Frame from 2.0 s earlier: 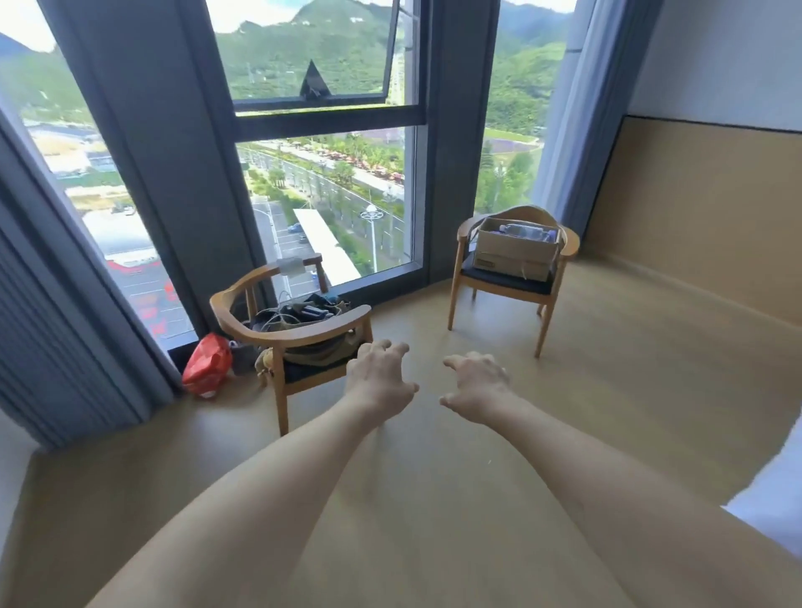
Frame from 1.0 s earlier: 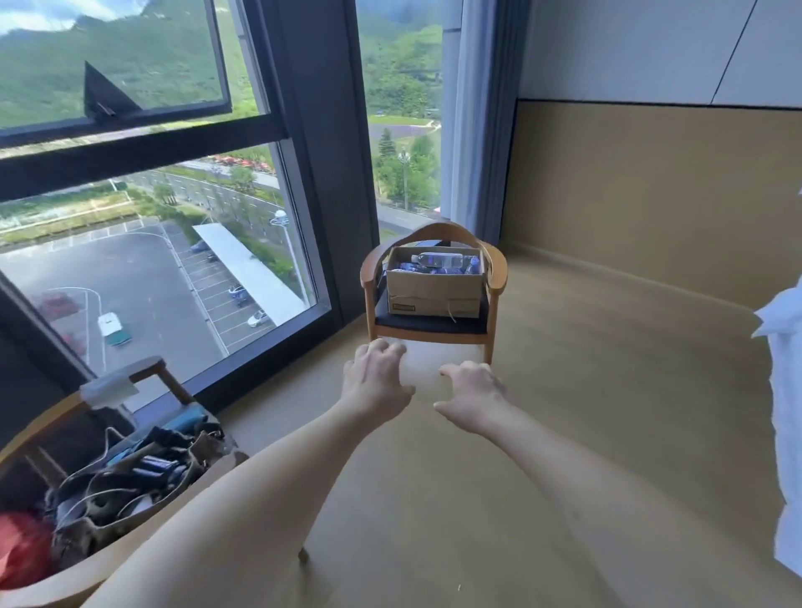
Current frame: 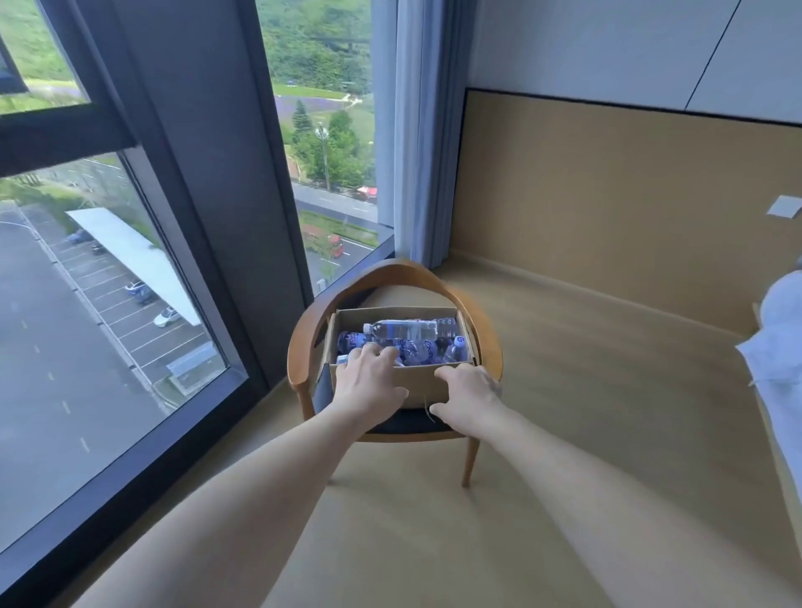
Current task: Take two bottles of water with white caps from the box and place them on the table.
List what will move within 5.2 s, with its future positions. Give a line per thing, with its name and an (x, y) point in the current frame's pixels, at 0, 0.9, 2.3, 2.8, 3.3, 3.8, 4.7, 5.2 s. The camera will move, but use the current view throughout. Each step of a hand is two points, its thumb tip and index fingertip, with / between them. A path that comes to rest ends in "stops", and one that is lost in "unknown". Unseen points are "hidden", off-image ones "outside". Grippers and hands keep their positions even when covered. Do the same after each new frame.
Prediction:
white-capped bottle with red label: hidden (381, 354) (377, 345) (328, 326) (154, 473) hidden hidden hidden
white-capped bottle with white label: (405, 331) (405, 331) (398, 324) (346, 299) (180, 377) outside hidden hidden
left hand: (405, 387)/(395, 354) (372, 341)/(364, 328) (371, 359)/(370, 347) (332, 347)/(318, 331) (181, 492)/(142, 488) unknown
right hand: (427, 403)/(435, 368) (393, 323)/(395, 317) (403, 333)/(402, 317) (346, 312)/(347, 292) (166, 398)/(164, 361) outside unknown

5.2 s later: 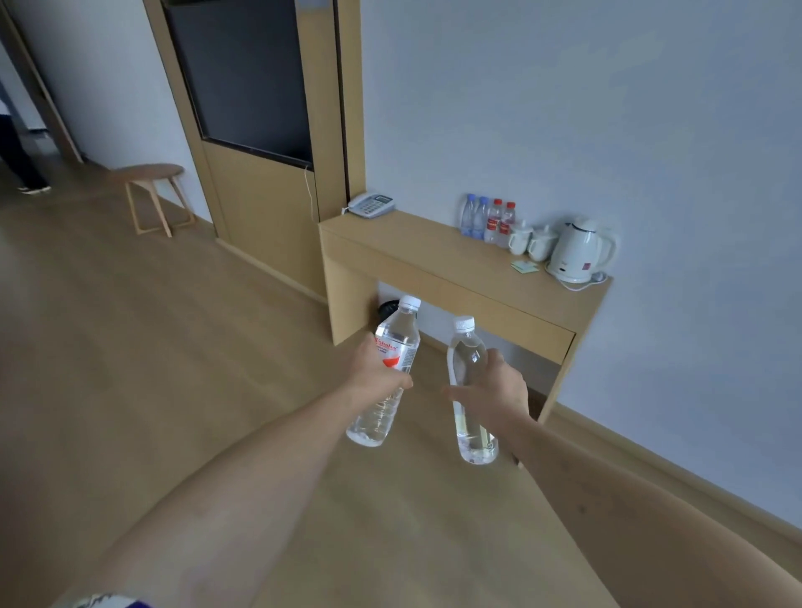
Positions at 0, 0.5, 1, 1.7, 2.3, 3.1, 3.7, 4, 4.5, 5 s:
white-capped bottle with red label: (386, 371) (361, 300) (373, 242) (389, 214) (415, 211) (432, 204) (432, 201) (436, 199) stops
white-capped bottle with white label: (471, 391) (418, 304) (417, 243) (417, 218) (437, 212) (447, 202) stops
left hand: (411, 382)/(388, 352) (377, 300)/(360, 282) (389, 235)/(373, 226) (397, 210)/(389, 204) (417, 208)/(414, 202) (438, 197)/(438, 191) (442, 185)/(439, 183) (443, 187)/(438, 183) (440, 190)/(448, 188) (450, 186)/(452, 183)
right hand: (447, 391)/(476, 370) (399, 302)/(421, 290) (401, 239)/(418, 228) (403, 217)/(421, 207) (428, 208)/(445, 206) (448, 188)/(462, 188) (450, 187)/(457, 190) (453, 187)/(457, 186) (456, 187)/(461, 187) (456, 187)/(463, 187)

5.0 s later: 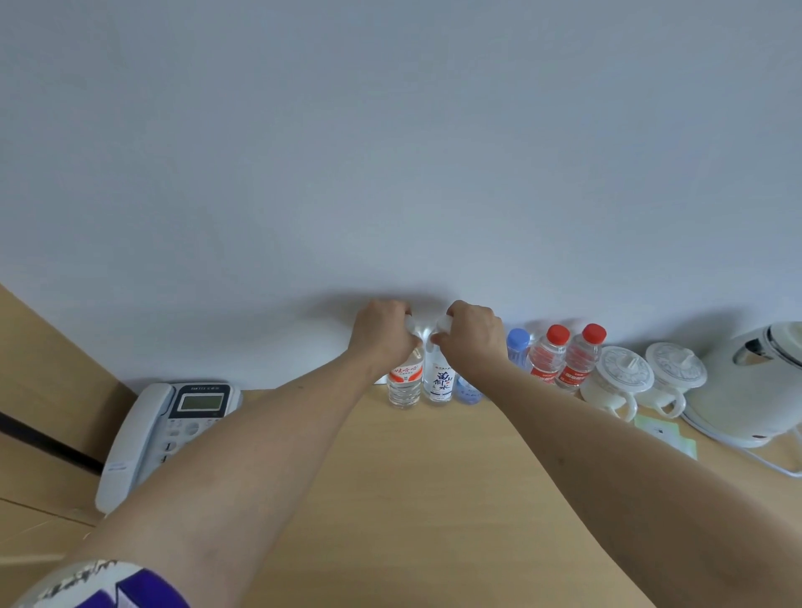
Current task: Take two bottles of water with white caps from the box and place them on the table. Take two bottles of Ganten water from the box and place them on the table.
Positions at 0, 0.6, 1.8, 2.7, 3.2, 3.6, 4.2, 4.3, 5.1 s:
white-capped bottle with red label: (405, 369) (400, 402) hidden hidden hidden hidden hidden hidden hidden
white-capped bottle with white label: (440, 366) (439, 383) hidden hidden hidden hidden hidden hidden hidden
left hand: (416, 334)/(408, 317) (448, 354)/(441, 324) unknown
right hand: (437, 331)/(452, 322) (478, 369)/(500, 348) unknown

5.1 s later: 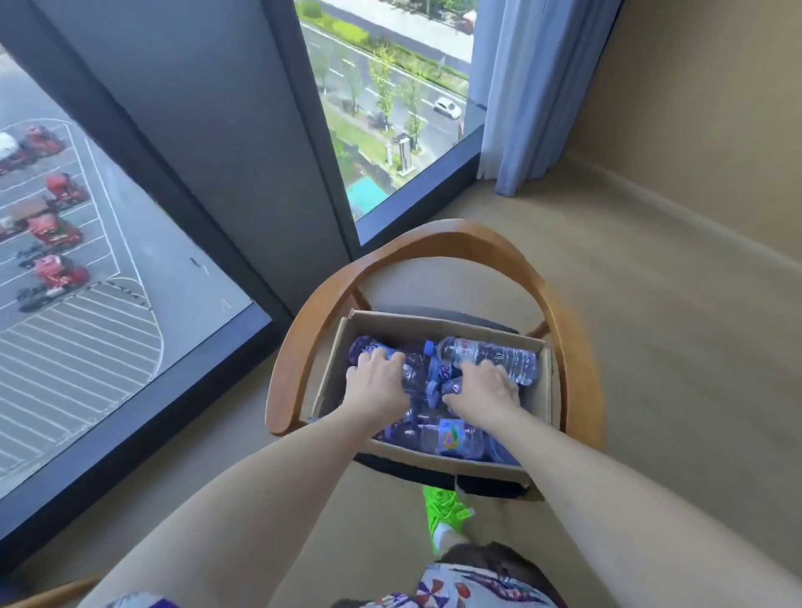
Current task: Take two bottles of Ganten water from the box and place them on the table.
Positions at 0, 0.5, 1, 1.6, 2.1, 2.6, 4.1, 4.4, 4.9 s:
Ganten bottle with purple label: (382, 359) (382, 358) (382, 366) (360, 374) (126, 475) outside hidden hidden hidden
clear ribbed bottle with blue cap: (485, 359) (485, 358) (487, 369) (417, 361) (199, 433) outside hidden hidden hidden
left hand: (400, 391)/(398, 362) (399, 385)/(406, 354) (391, 381)/(408, 356) (372, 376)/(362, 351) (108, 476)/(103, 447) unknown
right hand: (445, 391)/(461, 372) (465, 377)/(469, 344) (465, 387)/(464, 356) (404, 377)/(411, 348) (162, 476)/(166, 442) outside unknown

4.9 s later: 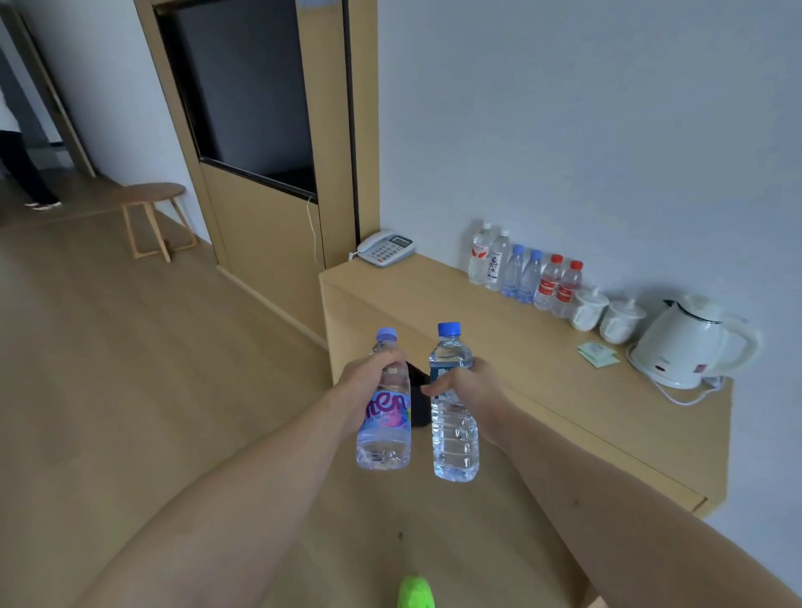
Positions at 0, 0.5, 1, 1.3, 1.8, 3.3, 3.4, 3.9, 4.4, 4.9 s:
Ganten bottle with purple label: (385, 402) (380, 307) (396, 276) (410, 270) (432, 273) (456, 269) (456, 266) (455, 266) (455, 266) hidden
clear ribbed bottle with blue cap: (452, 402) (430, 301) (427, 273) (436, 269) (456, 267) (468, 257) (467, 257) (467, 257) (467, 257) hidden
left hand: (411, 361)/(401, 369) (401, 253)/(394, 263) (400, 219)/(399, 233) (409, 214)/(408, 224) (429, 228)/(423, 227) (448, 222)/(445, 223) (444, 220)/(442, 219) (443, 249)/(455, 242) (466, 348)/(502, 341) outside
right hand: (426, 394)/(433, 372) (410, 271)/(418, 266) (408, 238)/(414, 238) (417, 233)/(429, 233) (436, 234)/(450, 238) (456, 237)/(464, 233) (452, 241)/(460, 236) (436, 270)/(462, 263) (446, 364)/(483, 373) outside

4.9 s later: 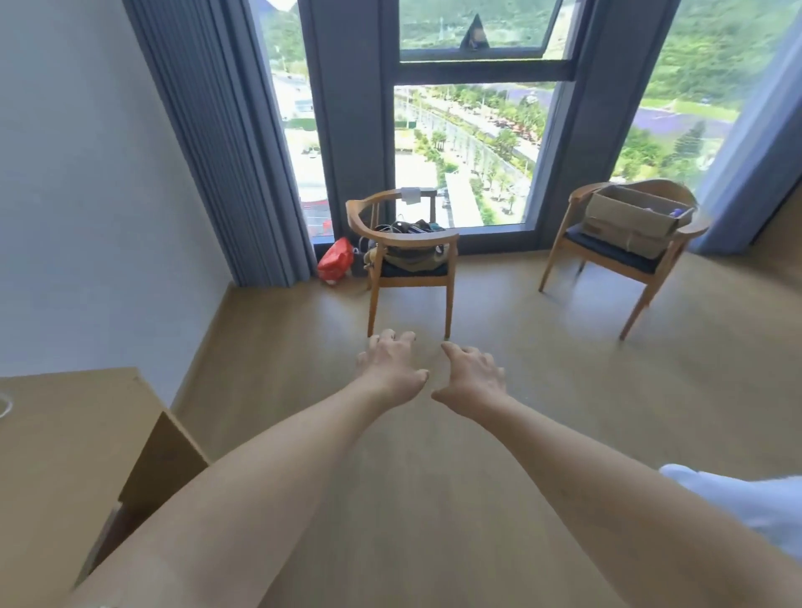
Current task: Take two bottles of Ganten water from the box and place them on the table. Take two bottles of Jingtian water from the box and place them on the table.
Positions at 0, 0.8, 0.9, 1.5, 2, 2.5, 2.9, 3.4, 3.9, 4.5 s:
Jingtian bottle with lavender cap: hidden hidden hidden (648, 217) (648, 217) (648, 217) (648, 217) (648, 217) (654, 220) (629, 191)
Jingtian bottle with blue label: hidden hidden hidden (668, 214) (668, 214) (668, 214) (668, 214) (663, 220) (656, 226) (651, 196)
left hand: (427, 368)/(410, 336) (545, 240)/(540, 225) (552, 232)/(548, 219) (621, 193)/(619, 183) (645, 187)/(643, 182) (645, 174)/(643, 171) (648, 187)/(644, 187) (652, 213)/(649, 214) (648, 221)/(647, 218) (628, 193)/(620, 191)
right hand: (431, 389)/(444, 340) (547, 261)/(570, 244) (553, 254)/(575, 239) (623, 209)/(641, 201) (649, 196)/(666, 191) (652, 178)/(667, 178) (659, 190)/(670, 194) (665, 210)/(677, 217) (648, 219)/(668, 220) (647, 195)/(651, 189)

